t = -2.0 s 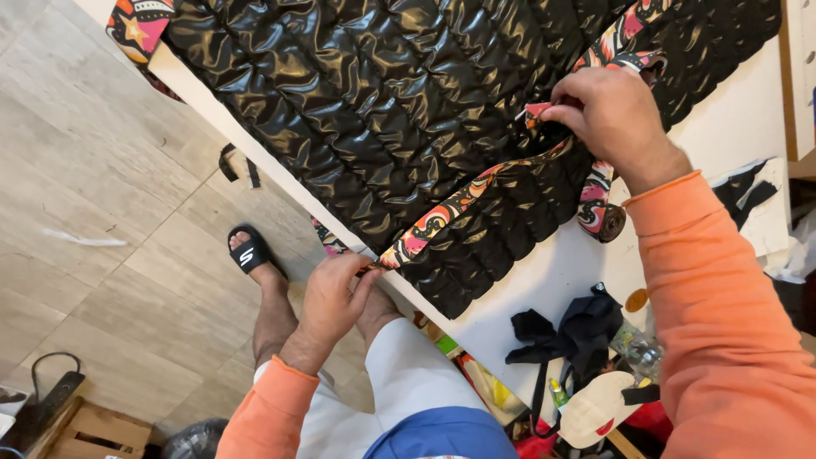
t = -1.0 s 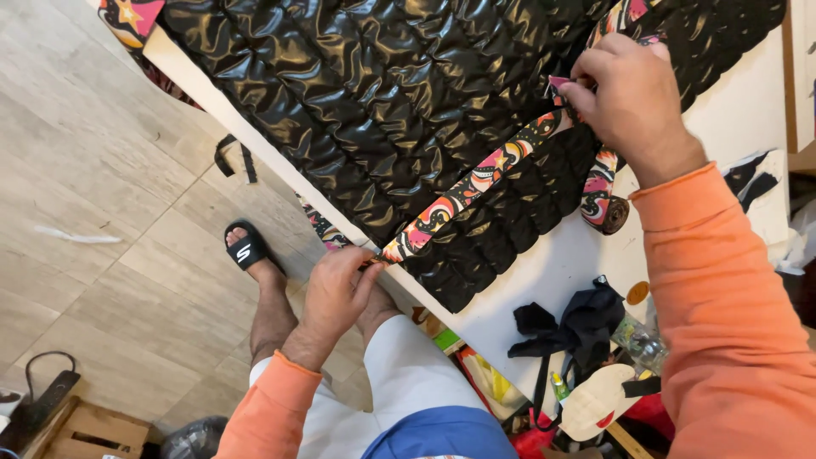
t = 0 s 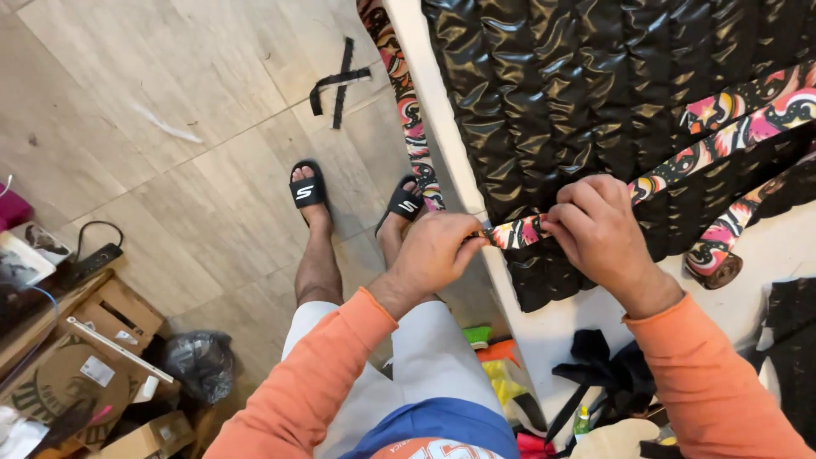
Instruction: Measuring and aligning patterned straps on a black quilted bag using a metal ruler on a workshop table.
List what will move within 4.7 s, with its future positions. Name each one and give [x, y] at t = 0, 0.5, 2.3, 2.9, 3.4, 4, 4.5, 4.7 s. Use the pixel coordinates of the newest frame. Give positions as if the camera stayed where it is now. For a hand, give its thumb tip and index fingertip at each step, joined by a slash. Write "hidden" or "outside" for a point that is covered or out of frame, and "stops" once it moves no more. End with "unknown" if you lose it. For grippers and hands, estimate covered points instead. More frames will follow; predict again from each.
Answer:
black quilted bag panel: [599, 96] [599, 96] [599, 96] [599, 96] [599, 96] [599, 96] outside outside
colorful patterned strap with rolled end: [644, 185] [666, 176] [635, 140] [616, 151] [620, 158] [669, 139] [680, 138] [710, 119]
left hand: [485, 240]/[479, 233] [482, 239]/[479, 231] [481, 200]/[480, 200] [416, 183]/[401, 159] [358, 10]/[355, 15] [369, 101]/[343, 63] [585, 93]/[661, 10] [589, 99]/[642, 24]
right hand: [542, 221]/[553, 213] [558, 222]/[579, 213] unknown

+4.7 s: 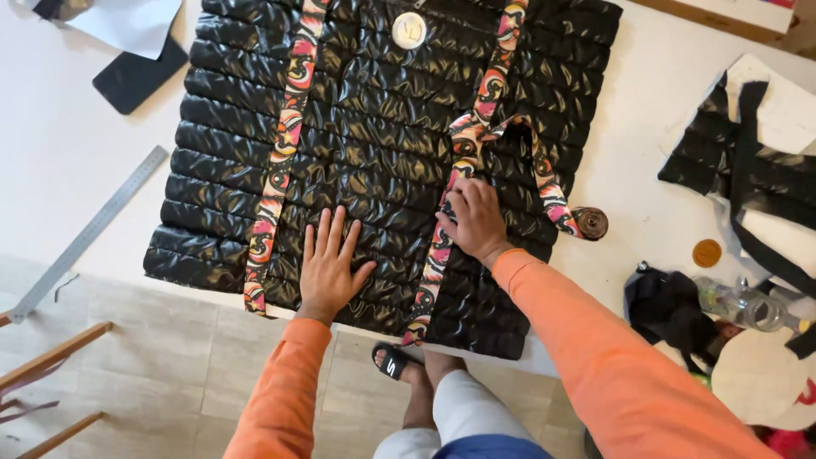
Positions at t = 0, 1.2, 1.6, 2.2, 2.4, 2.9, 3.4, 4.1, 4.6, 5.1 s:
black quilted bag panel: [376, 159] [380, 137] [446, 169] [434, 150] stops
colorful patterned strap with rolled end: [456, 185] [458, 179] [434, 258] [420, 244] [434, 242] [445, 238] [450, 240] [452, 239] [462, 235] [442, 243]
left hand: [377, 264]/[359, 223] [368, 241]/[338, 200] [342, 177]/[376, 141] [361, 183]/[388, 164] [393, 249]/[406, 248] [420, 262]/[432, 235] [428, 265]/[432, 239] [418, 269]/[423, 243] [420, 267]/[426, 242] [420, 275]/[425, 247]
right hand: [436, 216]/[450, 202] [435, 213]/[449, 199] [387, 237]/[404, 247] [384, 234]/[397, 236] [394, 243]/[404, 233] [475, 221]/[476, 211] [639, 90]/[659, 86] [651, 114]/[660, 116] [704, 171]/[726, 173] [678, 198]/[697, 193]

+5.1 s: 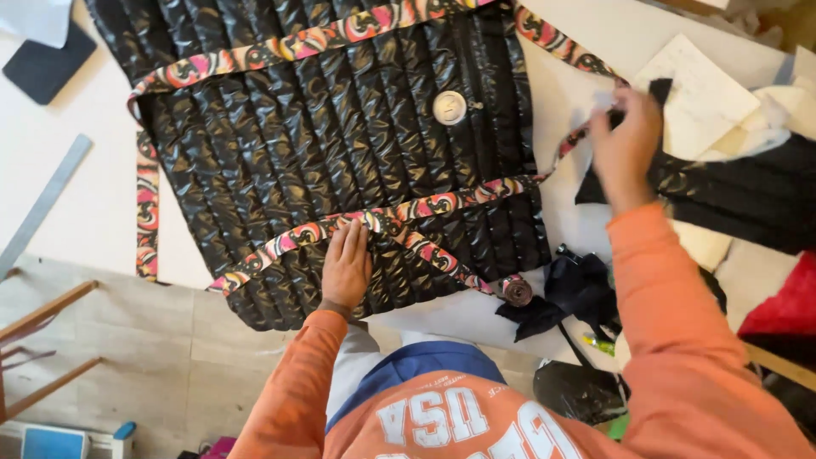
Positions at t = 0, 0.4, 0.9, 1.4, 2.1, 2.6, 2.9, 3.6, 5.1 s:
colorful patterned strap with rolled end: [376, 219] [361, 216] [362, 218] [341, 222] [324, 226] [348, 218] [353, 219] [354, 225] [380, 220]
left hand: [369, 251]/[365, 226] [378, 254]/[367, 224] [233, 270]/[193, 266] [135, 261]/[126, 260] [43, 235]/[62, 239] [186, 274]/[147, 252] [275, 300]/[248, 257] [202, 249]/[193, 230] [357, 231]/[355, 222]
right hand: [591, 111]/[608, 101] [377, 248]/[368, 231] [360, 245]/[354, 231] [355, 240]/[360, 227] [357, 237]/[363, 225] [354, 238]/[355, 224] [356, 253]/[353, 228] [375, 252]/[369, 230] [439, 243]/[444, 229]

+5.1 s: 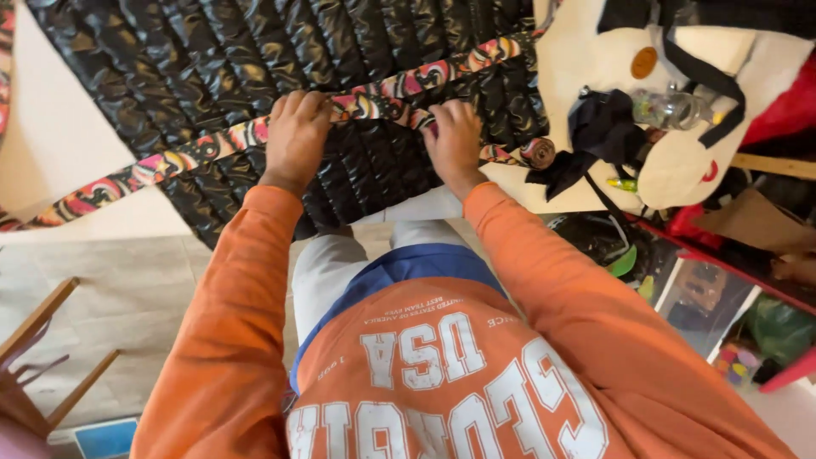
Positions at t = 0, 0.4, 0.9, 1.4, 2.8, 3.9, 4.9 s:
colorful patterned strap with rolled end: [357, 102] [371, 104] [381, 101] [390, 104] [389, 109] [358, 116] [300, 132]
left hand: [333, 116]/[330, 104] [343, 126]/[333, 111] [353, 120]/[338, 109] [346, 125]/[335, 114] [349, 122]/[337, 118] [332, 120]/[334, 125] [99, 217]/[65, 243]
right hand: [425, 128]/[431, 109] [433, 111]/[440, 107] [502, 102]/[526, 81] [519, 143]/[533, 125] [576, 85]/[596, 47] [463, 10]/outside [321, 140]/[304, 116]

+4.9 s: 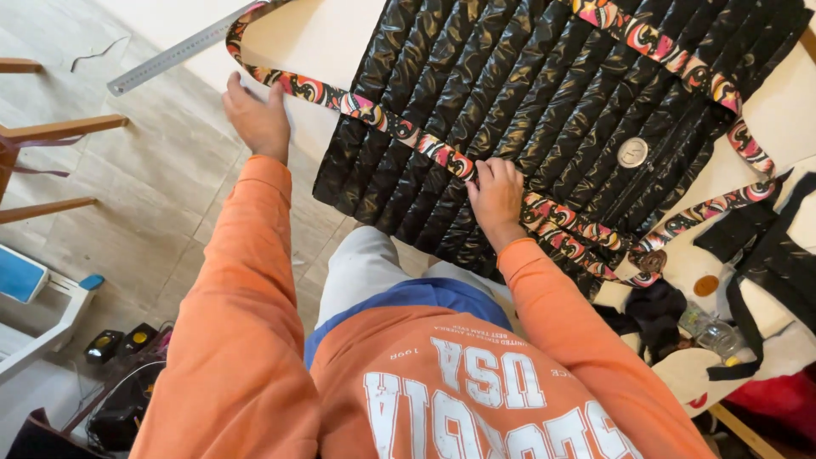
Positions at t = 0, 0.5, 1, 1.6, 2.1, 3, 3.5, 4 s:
colorful patterned strap with rolled end: [465, 168] [472, 173] [456, 168] [463, 177] [466, 181] [463, 185] [483, 191] [486, 191]
left hand: [277, 83]/[235, 75] [241, 55]/[225, 34] outside outside unknown
right hand: [469, 184]/[478, 162] [481, 176]/[483, 169] [462, 183]/[471, 165] [461, 187]/[471, 167] [466, 189]/[479, 168] [484, 202]/[492, 187] [510, 209]/[518, 200] [518, 207]/[532, 200]

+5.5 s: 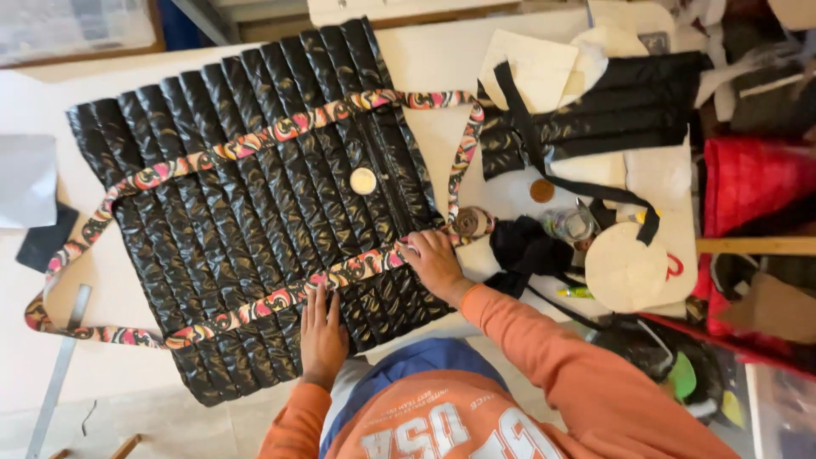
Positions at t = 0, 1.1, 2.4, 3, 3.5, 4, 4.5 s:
colorful patterned strap with rolled end: [338, 274] [578, 75] stops
black quilted offcut with white lining: [599, 112] [599, 112] [566, 114] [543, 106] [449, 135] [434, 115] [529, 100]
stack of cream oval pattern templates: [606, 45] [606, 45] [606, 45] [606, 45] [601, 105] [592, 83] [631, 125]
left hand: [339, 325]/[337, 293] [300, 419]/[299, 402] [540, 237]/[544, 233] [624, 122]/[574, 84] [504, 143]/[470, 129] [535, 141]/[501, 128] [602, 138]/[596, 105]
right hand: [405, 252]/[402, 248] [383, 366]/[387, 367] [660, 189]/[681, 183] [586, 168]/[590, 163] [633, 150]/[635, 149] [604, 152]/[605, 152] [651, 166]/[662, 161]

